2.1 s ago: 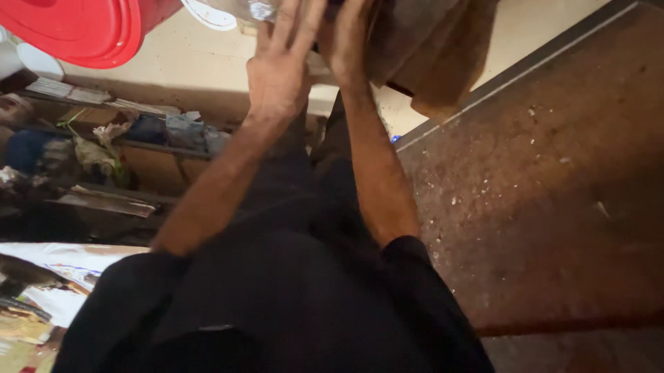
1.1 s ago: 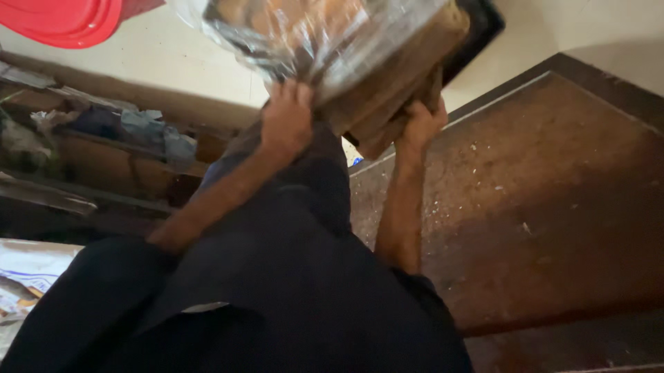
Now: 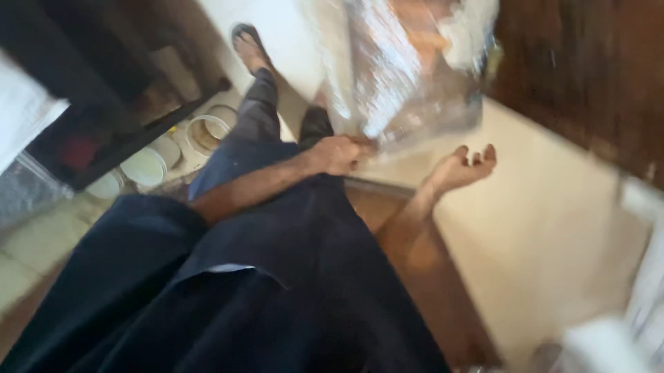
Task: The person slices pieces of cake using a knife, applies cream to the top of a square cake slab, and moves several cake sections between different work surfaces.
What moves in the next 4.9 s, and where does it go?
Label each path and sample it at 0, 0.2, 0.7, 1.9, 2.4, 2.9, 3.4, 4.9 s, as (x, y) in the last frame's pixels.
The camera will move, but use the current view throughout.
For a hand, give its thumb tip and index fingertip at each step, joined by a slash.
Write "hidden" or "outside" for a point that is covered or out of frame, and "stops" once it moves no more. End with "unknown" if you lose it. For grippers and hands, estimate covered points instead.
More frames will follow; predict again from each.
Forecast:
plastic-covered tray of cake: (410, 67) (391, 18) (330, 14) hidden hidden hidden hidden hidden
left hand: (359, 165)/(372, 153) (336, 97)/(341, 78) (88, 116)/(72, 103) unknown
right hand: (454, 125)/(479, 131) (459, 30)/(511, 13) outside outside outside outside outside outside

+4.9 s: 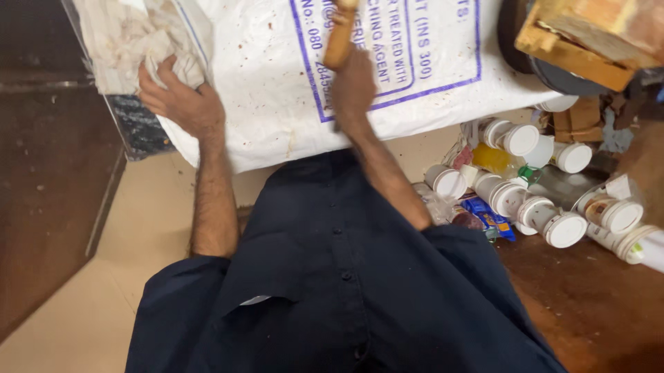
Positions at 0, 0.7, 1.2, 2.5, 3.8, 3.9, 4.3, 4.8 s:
long serrated knife: (351, 67) (359, 79) stops
square cake on gold board: (597, 31) (597, 31) (583, 11) (455, 21) (487, 48) (479, 45) (441, 1) (446, 23)
round dark cake turntable: (581, 62) (581, 62) (576, 43) (455, 61) (486, 81) (475, 81) (456, 60) (450, 66)
crumpled off-white cloth: (140, 47) (165, 60) (165, 60) (165, 60) (165, 60) (165, 60) hidden hidden
brown cake strip: (340, 39) (283, 3) (283, 3) (283, 3) hidden hidden hidden hidden
pale cake strip: (349, 4) outside outside outside hidden hidden hidden hidden
white printed flour sack: (327, 83) (327, 83) (327, 83) (408, 88) outside stops
left hand: (192, 74)/(170, 59) (226, 42)/outside (446, 5)/(477, 4) (372, 79)/(392, 54) (392, 80)/(413, 54) (387, 78)/(407, 50) (376, 86)/(375, 52) (391, 112)/(421, 89)
right hand: (348, 67)/(354, 45) (301, 88)/(292, 57) (623, 79)/(605, 60) (588, 32)/(609, 7) (493, 108)/(498, 81) (498, 103)/(499, 80) (614, 63)/(651, 43) outside

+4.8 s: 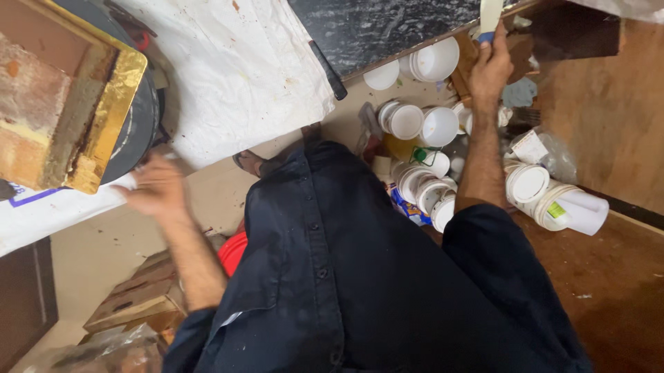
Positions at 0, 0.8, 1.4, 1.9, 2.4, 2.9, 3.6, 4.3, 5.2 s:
square cake on gold board: (52, 98) (26, 83) (63, 103) (57, 89) (74, 101) (110, 110) (104, 71) (130, 88) (139, 108)
round dark cake turntable: (124, 124) (114, 116) (114, 123) (121, 122) (118, 127) (134, 127) (155, 93) (152, 111) (162, 105)
blue-handled palette knife: (489, 26) outside outside (434, 6) (451, 25) (465, 32) (65, 93) (131, 92) (151, 83)
left hand: (111, 177)/(124, 149) (84, 200)/(98, 170) (53, 196)/(53, 146) (65, 196)/(66, 146) (62, 194)/(69, 153) (105, 178)/(116, 159) (82, 134)/(89, 115) (132, 143)/(138, 120) (87, 138)/(90, 127)
right hand: (480, 35)/(496, 5) (412, 31)/(406, 38) outside (429, 43)/(442, 18) (458, 42)/(450, 53) (474, 70)/(482, 42) (133, 81)/(83, 63) (213, 80)/(175, 68) (224, 89)/(184, 73)

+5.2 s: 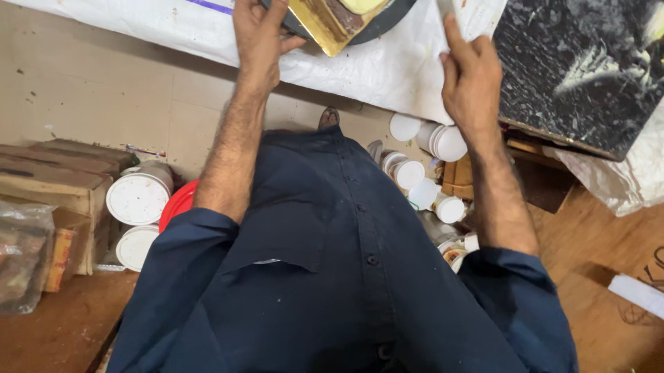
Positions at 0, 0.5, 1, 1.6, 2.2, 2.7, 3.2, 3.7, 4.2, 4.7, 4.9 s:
square cake on gold board: (342, 12) (334, 4) (329, 10) (339, 20) (337, 23) (343, 19) outside outside outside outside outside
round dark cake turntable: (363, 26) (344, 32) (365, 22) (380, 18) (362, 31) (358, 32) (356, 7) (350, 13) (338, 21) (358, 21) (347, 21)
blue-handled palette knife: (447, 12) (478, 15) (460, 6) (382, 34) (449, 30) (405, 34) outside outside (465, 6) outside (372, 4)
left hand: outside (289, 42)/(281, 15) outside (282, 9)/outside (265, 1)/outside (284, 7)/outside (288, 5)/outside (287, 8)/outside (279, 8)/outside (282, 4)/outside (289, 6)/outside
right hand: (438, 57)/(440, 23) (465, 57)/(474, 25) (447, 45)/(446, 4) (409, 83)/(404, 53) (444, 71)/(452, 41) (429, 76)/(415, 41) (400, 30)/outside (407, 19)/outside (444, 56)/(451, 24) (427, 15)/outside (387, 53)/(383, 16)

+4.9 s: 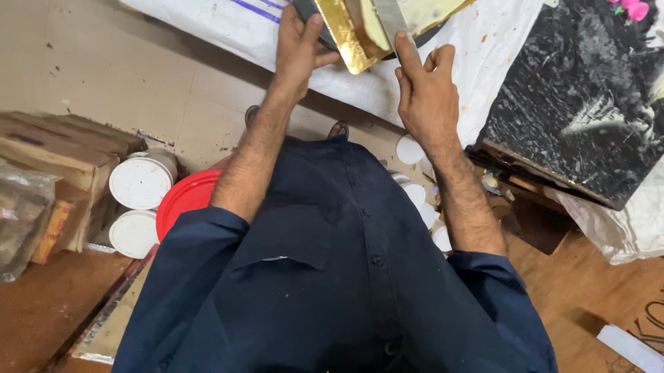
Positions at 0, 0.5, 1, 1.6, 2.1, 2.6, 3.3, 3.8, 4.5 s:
square cake on gold board: (389, 19) (391, 16) (402, 17) outside (425, 9) (400, 22) (366, 12) outside outside
round dark cake turntable: (368, 39) (353, 43) (402, 40) (424, 31) (398, 46) (353, 49) (359, 33) (398, 22) (413, 8)
blue-handled palette knife: (394, 26) (494, 45) (379, 51) outside outside (559, 72) (444, 31) outside outside
left hand: (317, 18)/(310, 4) (350, 67)/(336, 39) (349, 85)/(347, 42) (378, 80)/(380, 44) (330, 25)/(340, 21) (291, 4)/(305, 1) (310, 61)/(303, 17) (340, 39)/outside (356, 24)/outside
right hand: (403, 73)/(403, 38) (477, 98)/(492, 70) (399, 103)/(398, 67) outside outside (638, 110)/(604, 87) (438, 81)/(448, 45) (448, 21)/outside (503, 61)/(480, 26)

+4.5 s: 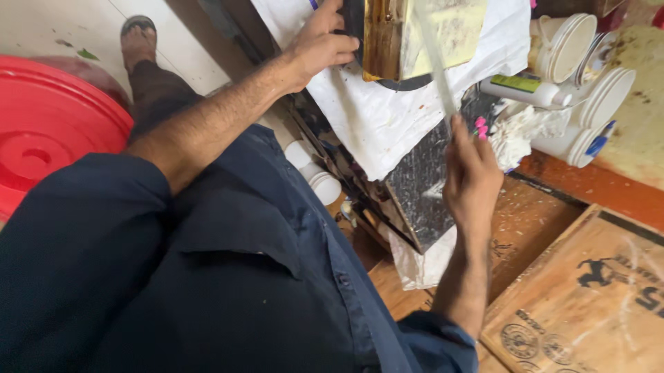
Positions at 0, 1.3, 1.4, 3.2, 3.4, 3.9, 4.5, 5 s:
square cake on gold board: (425, 31) outside outside (383, 36) (386, 34) (359, 11) (368, 32) (401, 44)
round dark cake turntable: (399, 64) outside outside (366, 67) (369, 66) (343, 47) (351, 60) (391, 75)
blue-handled palette knife: (441, 83) outside outside (482, 182) (401, 212) (424, 121) (422, 111) (363, 54)
left hand: (353, 43)/(353, 1) (377, 35)/outside (376, 39)/(365, 3) outside (314, 23)/outside (293, 33)/outside (298, 57)/(309, 7) (314, 57)/(328, 17)
right hand: (449, 147)/(454, 118) (520, 5)/outside outside (472, 220)/(481, 203) (388, 221)/(401, 215) (400, 155)/(420, 140) (398, 141)/(416, 124) (359, 106)/(381, 70)

